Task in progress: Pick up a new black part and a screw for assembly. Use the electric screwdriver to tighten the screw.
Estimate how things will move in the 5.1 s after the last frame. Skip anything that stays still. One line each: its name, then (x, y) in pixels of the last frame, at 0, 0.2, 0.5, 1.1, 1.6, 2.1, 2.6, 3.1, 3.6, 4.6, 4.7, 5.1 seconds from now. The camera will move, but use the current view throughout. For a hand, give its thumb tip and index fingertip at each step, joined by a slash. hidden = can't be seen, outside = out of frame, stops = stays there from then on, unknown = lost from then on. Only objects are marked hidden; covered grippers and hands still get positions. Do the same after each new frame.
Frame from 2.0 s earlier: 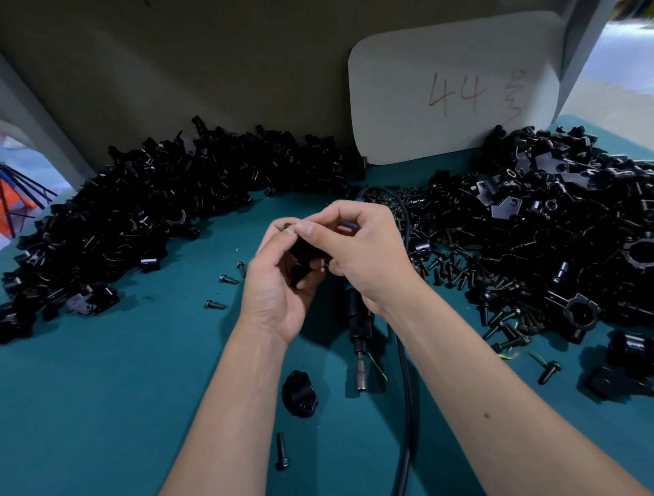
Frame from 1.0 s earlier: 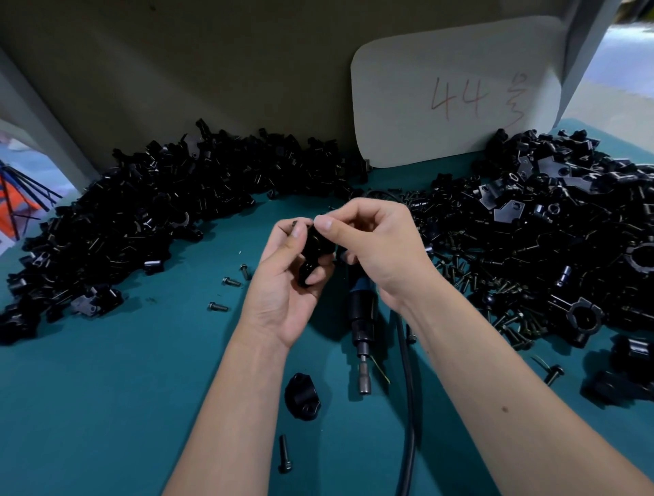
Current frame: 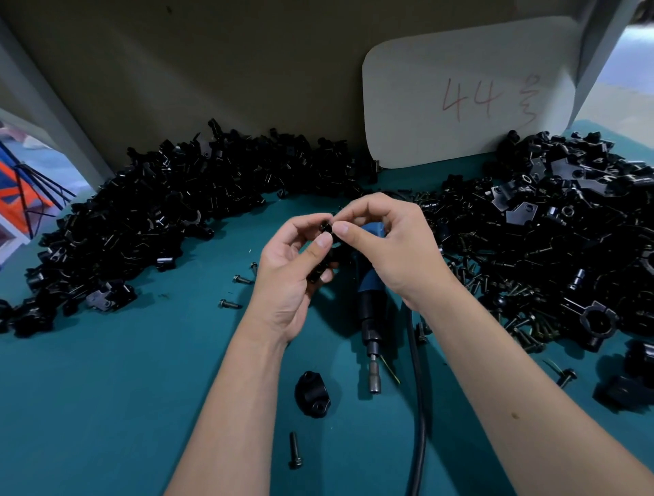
black clamp assembly: (323, 248) (326, 248) (332, 241) (333, 243) (332, 240) (336, 244) (339, 246) (340, 242) (342, 245) (305, 264) (306, 264) (305, 275)
blue electric screwdriver: (370, 289) (370, 289) (370, 289) (370, 289) (370, 289) (370, 289) (370, 289) (370, 289) (370, 289) (365, 272) (370, 247) (426, 208)
left hand: (329, 236)/(329, 218) (329, 235)/(327, 221) (335, 238)/(328, 223) (337, 244)/(325, 239) (343, 247)/(327, 241) (347, 251)/(332, 243) (351, 255)/(335, 246) (351, 250)/(337, 242) (350, 252)/(340, 246) (306, 238)/(302, 258) (312, 238)/(304, 260) (310, 255)/(298, 269)
right hand: (335, 225)/(336, 224) (334, 223)/(341, 228) (338, 218)/(341, 223) (338, 224)/(334, 223) (338, 220)/(348, 240) (336, 220)/(353, 255) (341, 220)/(358, 257) (344, 216)/(363, 244) (345, 212)/(360, 246) (345, 248)/(375, 243) (356, 214)/(372, 221) (409, 172)/(418, 184)

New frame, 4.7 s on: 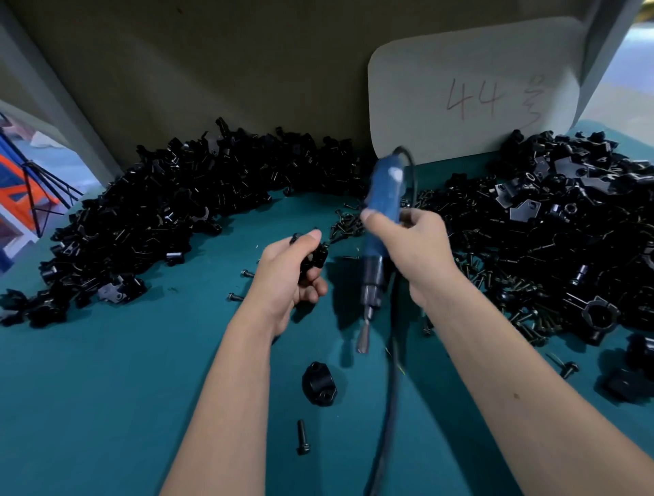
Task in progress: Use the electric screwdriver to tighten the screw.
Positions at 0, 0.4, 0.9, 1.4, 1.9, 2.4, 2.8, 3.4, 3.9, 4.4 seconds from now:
black clamp assembly: (313, 259) (312, 269) (305, 264) (316, 263) (323, 266) (326, 264) (323, 264) (319, 265) (320, 263) (310, 255)
blue electric screwdriver: (378, 240) (434, 201) (467, 183) (474, 199) (482, 197) (484, 199) (478, 196) (472, 187) (474, 192) (481, 184)
left hand: (319, 233)/(311, 255) (317, 250)/(305, 263) (307, 253)/(292, 264) (329, 261)/(310, 272) (336, 263)/(312, 274) (341, 264)/(321, 275) (338, 262)/(316, 274) (336, 263)/(313, 276) (337, 263)/(314, 279) (320, 243)/(309, 267)
right hand: (362, 210)/(377, 217) (415, 169)/(424, 181) (454, 140)/(461, 154) (474, 143)/(470, 171) (486, 150)/(484, 177) (474, 163)/(484, 189) (468, 161)/(479, 186) (456, 156)/(470, 173) (460, 158)/(474, 175) (524, 108)/(498, 150)

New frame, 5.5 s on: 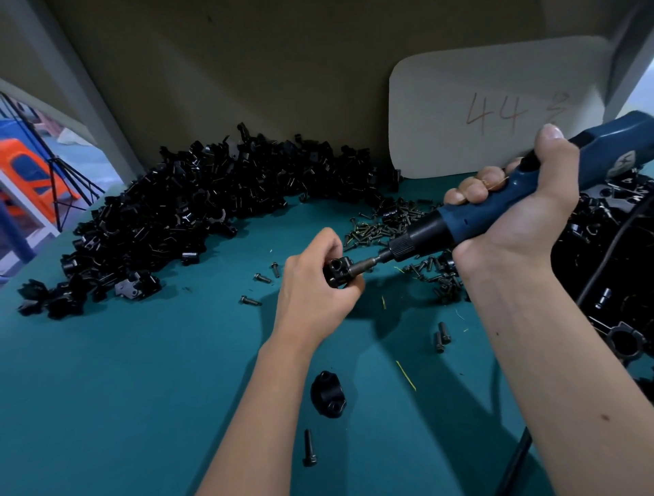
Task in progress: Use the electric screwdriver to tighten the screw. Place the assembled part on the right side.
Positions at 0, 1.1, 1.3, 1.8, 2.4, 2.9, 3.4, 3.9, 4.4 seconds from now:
black clamp assembly: (337, 272) (342, 283) (340, 282) (339, 281) (337, 277) (335, 276) (337, 272) (292, 266) (303, 259)
blue electric screwdriver: (501, 199) (487, 222) (486, 220) (485, 216) (485, 215) (483, 217) (490, 200) (467, 210) (374, 273)
left hand: (355, 274)/(337, 267) (353, 290)/(346, 296) (353, 289)/(345, 294) (356, 291)/(349, 287) (353, 285)/(345, 281) (349, 280)/(333, 270) (355, 277)/(338, 264) (296, 226)/(295, 255) (274, 231)/(303, 257)
right hand: (530, 131)/(507, 162) (493, 182)/(496, 206) (491, 178)/(495, 206) (490, 172)/(495, 202) (488, 170)/(492, 201) (487, 175)/(492, 205) (512, 134)/(506, 169) (493, 125)/(463, 170) (356, 256)/(376, 264)

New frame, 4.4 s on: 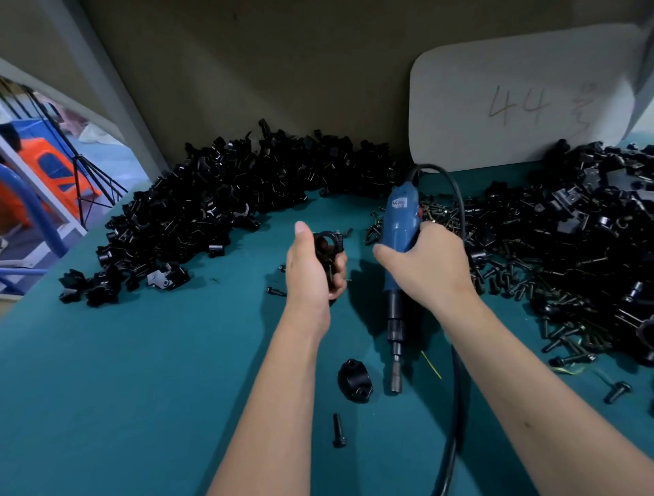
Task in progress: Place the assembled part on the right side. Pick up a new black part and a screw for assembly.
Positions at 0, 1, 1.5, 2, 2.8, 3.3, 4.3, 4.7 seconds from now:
blue electric screwdriver: (398, 266) (407, 290) stops
black clamp body: hidden hidden hidden hidden hidden hidden (363, 254) (375, 244)
black clamp cap: hidden hidden hidden hidden hidden hidden (448, 239) (442, 220)
left hand: (300, 224)/(328, 249) (586, 201)/(580, 174) (419, 178)/(417, 177) (412, 197)/(416, 177) (363, 202)/(376, 182) (346, 194)/(347, 180) (339, 217)/(385, 237) (331, 203)/(392, 220)
right hand: (379, 249)/(400, 257) outside (531, 154)/(523, 158) (490, 181)/(490, 182) (445, 182)/(428, 163) (406, 175)/(387, 181) (431, 220)/(434, 217) (449, 196)/(429, 205)

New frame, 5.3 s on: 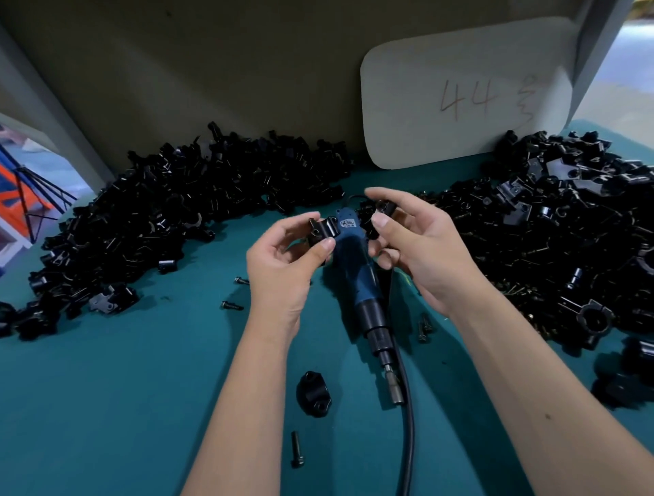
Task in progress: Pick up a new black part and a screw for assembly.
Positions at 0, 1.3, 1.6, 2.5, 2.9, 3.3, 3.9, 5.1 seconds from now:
black clamp body: (323, 231) (330, 246) (329, 253) (368, 257) (357, 254) (350, 255) (341, 246) (351, 249)
black clamp cap: (382, 213) (342, 230) (344, 236) (384, 245) (372, 240) (364, 239) (354, 235) (362, 244)
dark metal screw: hidden hidden hidden hidden hidden hidden (368, 213) (351, 232)
left hand: (331, 245)/(320, 218) (333, 238)/(335, 227) (331, 239)/(339, 231) (371, 245)/(367, 237) (360, 238)/(358, 232) (353, 237)/(351, 233) (342, 238)/(340, 230) (356, 251)/(350, 235)
right hand: (373, 220)/(365, 194) (347, 243)/(344, 225) (347, 251)/(344, 230) (459, 289)/(464, 283) (453, 246)/(442, 254) (426, 256)/(432, 260) (372, 212)/(360, 205) (357, 227)/(365, 234)

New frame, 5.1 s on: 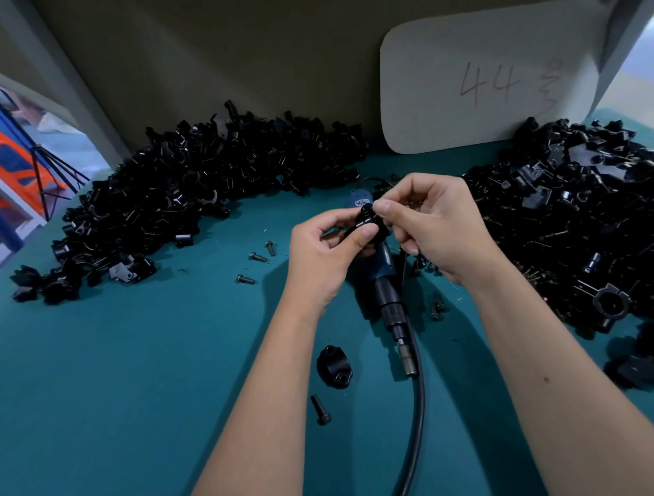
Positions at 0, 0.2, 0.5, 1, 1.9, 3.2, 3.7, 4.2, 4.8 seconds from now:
black clamp body: (367, 227) (367, 227) (362, 226) (347, 235) (348, 237) (327, 227) (330, 229) (357, 233) (355, 234)
black clamp cap: (378, 222) (378, 223) (374, 224) (359, 223) (359, 224) (337, 212) (340, 214) (365, 222) (364, 222)
dark metal screw: (369, 209) (368, 210) (361, 212) (344, 208) (343, 214) (319, 204) (324, 206) (351, 214) (349, 214)
short metal screw: hidden hidden hidden hidden (374, 217) (240, 284) stops
dark metal screw: hidden hidden hidden hidden hidden hidden (410, 247) (389, 223) (386, 224)
left hand: (372, 229)/(367, 212) (375, 230)/(369, 212) (369, 228)/(363, 216) (346, 220)/(354, 222) (365, 236)/(356, 227) (343, 224)/(334, 222) (346, 226)/(340, 223) (374, 238)/(365, 219) (374, 242)/(367, 223)
right hand: (375, 204)/(383, 211) (376, 206)/(385, 213) (363, 208)/(382, 221) (398, 198)/(376, 199) (376, 207)/(369, 214) (410, 256)/(420, 250) (410, 244)/(419, 248) (390, 205)/(384, 215) (384, 207)/(385, 217)

